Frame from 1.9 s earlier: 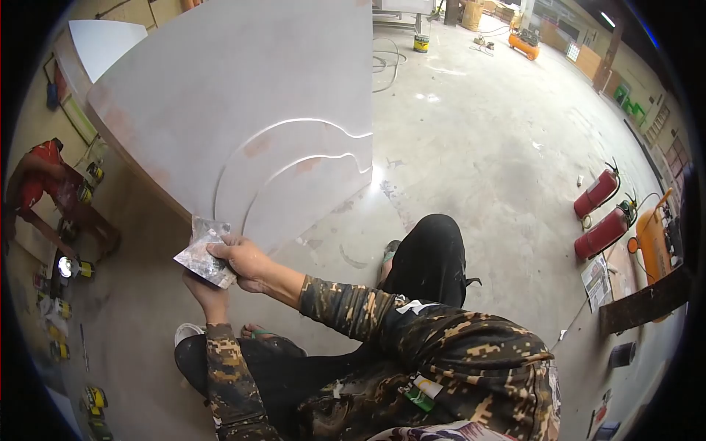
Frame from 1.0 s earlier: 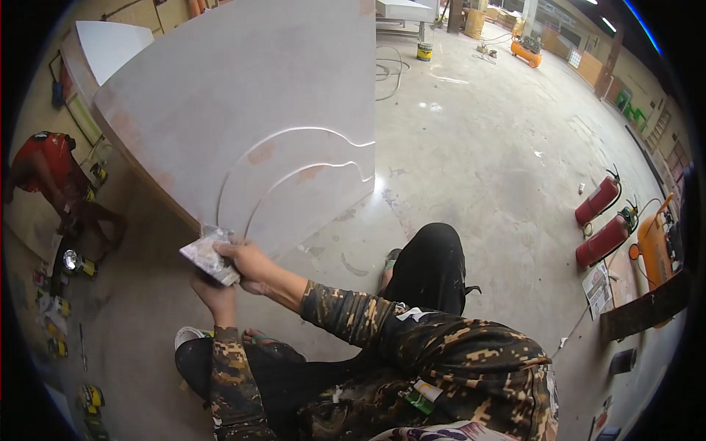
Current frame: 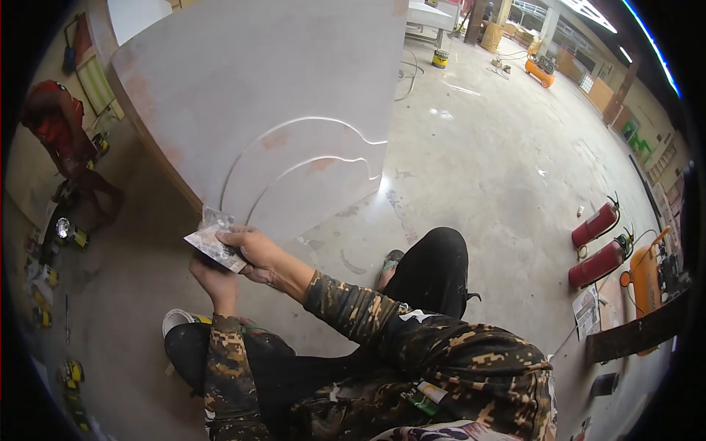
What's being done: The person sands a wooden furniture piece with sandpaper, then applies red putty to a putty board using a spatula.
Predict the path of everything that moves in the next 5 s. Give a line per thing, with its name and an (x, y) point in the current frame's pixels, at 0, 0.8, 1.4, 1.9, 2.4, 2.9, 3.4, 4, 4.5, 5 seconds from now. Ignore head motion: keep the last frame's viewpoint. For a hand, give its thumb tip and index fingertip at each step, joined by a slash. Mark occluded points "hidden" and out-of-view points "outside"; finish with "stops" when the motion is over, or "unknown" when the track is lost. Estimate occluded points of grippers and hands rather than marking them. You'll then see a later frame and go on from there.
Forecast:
metal putty scraper blade: (214, 249) (211, 249) (216, 244) (213, 244) (218, 241) (236, 207) (251, 270) (253, 231) (286, 303) (324, 260)
metal putty scraper blade: (216, 218) (222, 220) (215, 215) (213, 214) (215, 211) (191, 233) (199, 244) (202, 247) (207, 238) (302, 270)
left hand: (213, 243)/(210, 230) (207, 241)/(207, 228) (227, 242)/(215, 225) (226, 242)/(219, 225) (226, 242)/(220, 228) (181, 237)/(171, 229) (192, 240)/(177, 237) (195, 242)/(182, 229) (184, 233)/(184, 223) (288, 245)/(287, 262)
right hand: (222, 231)/(214, 238) (222, 228)/(214, 230) (218, 228)/(210, 230) (220, 223)/(212, 229) (222, 220)/(215, 225) (243, 195)/(243, 190) (238, 245)/(245, 241) (257, 209)/(256, 214) (270, 295)/(266, 290) (302, 242)/(306, 241)

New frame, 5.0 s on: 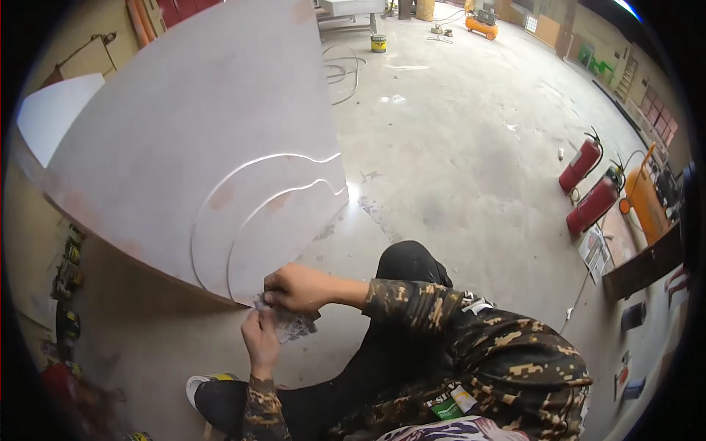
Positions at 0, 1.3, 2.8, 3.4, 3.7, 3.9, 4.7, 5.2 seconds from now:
metal putty scraper blade: (300, 313) (512, 258) (406, 42) (336, 20) (328, 26) (299, 23) (224, 0) (217, 2)
metal putty scraper blade: (285, 324) (375, 256) (278, 99) (228, 65) (212, 56) (211, 60) (188, 45) (186, 53)
left hand: (262, 307)/(269, 319) (376, 222)/(375, 217) (280, 92)/(278, 100) (226, 62)/(223, 70) (209, 55)/(207, 59) (207, 59)/(204, 64) (186, 44)/(185, 46) (185, 53)/(184, 55)
right hand: (272, 303)/(277, 299) (521, 250)/(506, 245) (400, 40)/(406, 47) (330, 19)/(334, 22) (325, 23)/(332, 25) (297, 22)/(300, 24) outside/(223, 3) (218, 2)/(216, 3)

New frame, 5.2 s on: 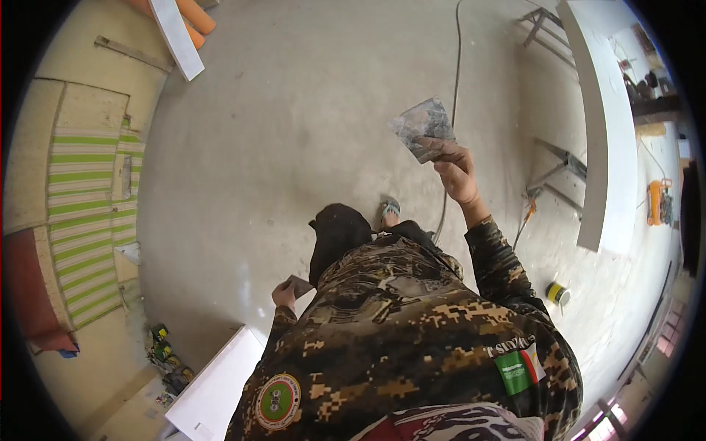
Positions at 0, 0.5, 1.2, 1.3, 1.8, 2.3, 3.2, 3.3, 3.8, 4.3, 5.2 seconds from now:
metal putty scraper blade: (424, 129) (332, 5) outside outside outside outside outside outside outside outside outside
metal putty scraper blade: (298, 287) (255, 147) (239, 78) (242, 55) outside outside outside outside outside outside outside
left hand: (294, 283)/(291, 281) (249, 138)/(248, 144) (235, 73)/(231, 79) (235, 84)/(232, 91) outside outside outside outside outside outside outside
right hand: (433, 163)/(421, 140) (330, 14)/(341, 2) outside outside outside outside outside outside outside outside outside

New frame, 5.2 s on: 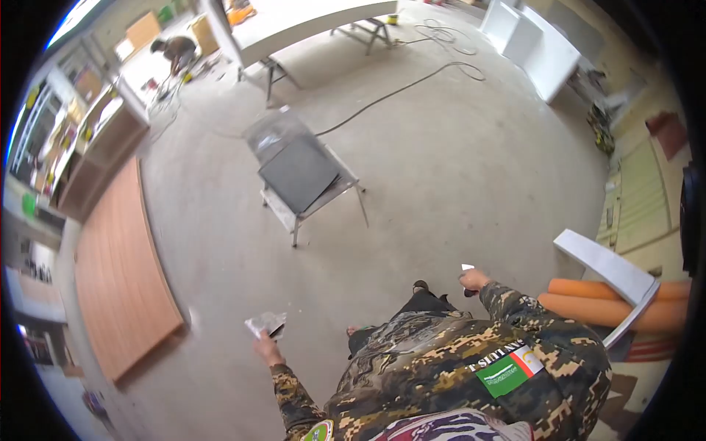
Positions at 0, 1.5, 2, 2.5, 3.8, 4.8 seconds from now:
metal putty scraper blade: (265, 324) (467, 112) (415, 116) (441, 77) (464, 24) (456, 17)
metal putty scraper blade: (277, 329) (468, 118) hidden hidden hidden hidden
small white tube: (468, 269) (514, 258) (525, 146) (520, 123) hidden (506, 8)
left hand: (276, 329)/(277, 328) (462, 103)/(459, 112) (416, 109)/(407, 115) (441, 73)/(438, 77) (462, 20)/(459, 23) (454, 14)/(452, 17)
right hand: (472, 280)/(469, 279) (509, 270)/(508, 272) (522, 152)/(520, 155) (518, 125)/(519, 130) (510, 67)/(510, 69) (506, 13)/(506, 11)

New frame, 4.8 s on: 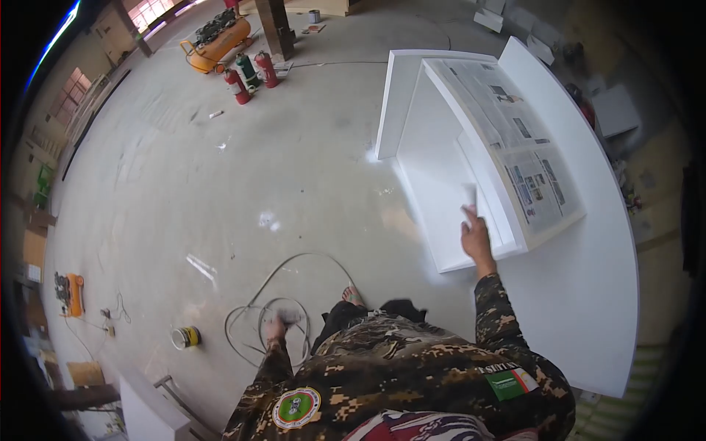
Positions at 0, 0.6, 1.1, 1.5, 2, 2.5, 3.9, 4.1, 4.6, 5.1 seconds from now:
metal putty scraper blade: (288, 316) (269, 238) (264, 161) (268, 66) (285, 38) (298, 20) outside (323, 2) (341, 1) (347, 3)
metal putty scraper blade: hidden hidden hidden hidden hidden hidden outside (327, 1) outside (347, 2)
small white tube: (470, 197) (509, 107) (503, 107) hidden hidden hidden hidden hidden hidden hidden
left hand: (277, 314)/(279, 317) (258, 233)/(265, 241) (259, 150)/(268, 161) (265, 62)/(265, 70) (267, 76)/(264, 84) (297, 16)/(293, 22) outside/(305, 1) (321, 1)/(325, 2) (340, 0)/(344, 2) (348, 1)/(351, 4)
right hand: (465, 226)/(466, 208) (502, 116)/(514, 112) (496, 113)/(508, 112) (456, 46)/(458, 44) (334, 19)/(331, 18) (382, 50)/(384, 53) outside (329, 3)/(329, 4) (335, 7)/(335, 9) (337, 6)/(337, 7)

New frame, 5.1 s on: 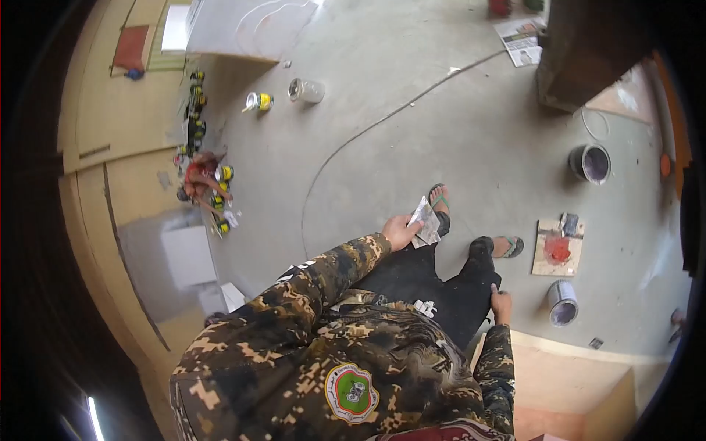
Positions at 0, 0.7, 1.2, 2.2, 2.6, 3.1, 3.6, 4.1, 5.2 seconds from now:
metal putty scraper blade: (425, 219) (350, 201) (377, 200) (467, 218) (466, 206) (459, 211) (483, 193) (474, 203) (340, 194)
metal putty scraper blade: (428, 235) (356, 211) (381, 214) (468, 234) (467, 224) (461, 226) (485, 210) (475, 220) (349, 204)
square wooden board with red putty: (558, 248) (558, 248) (558, 248) (553, 248) (552, 241) (561, 226) (566, 217) (561, 213) (567, 222)
dark stained scraper blade: (569, 224) (569, 224) (569, 224) (565, 223) (566, 220) (578, 206) (586, 195) (583, 196) (585, 164)
left hand: (420, 223)/(414, 225) (347, 201)/(349, 207) (375, 198)/(377, 206) (465, 214)/(463, 220) (466, 203)/(463, 210) (457, 206)/(454, 213) (481, 192)/(479, 198) (473, 199)/(469, 206) (332, 192)/(336, 199)
right hand: (491, 285)/(496, 294) (473, 273)/(483, 279) (476, 267)/(481, 273) (536, 268)/(534, 281) (537, 247)/(530, 272) (538, 234)/(534, 256) (574, 248)/(578, 265) (570, 244)/(572, 254) (566, 246)/(568, 249)

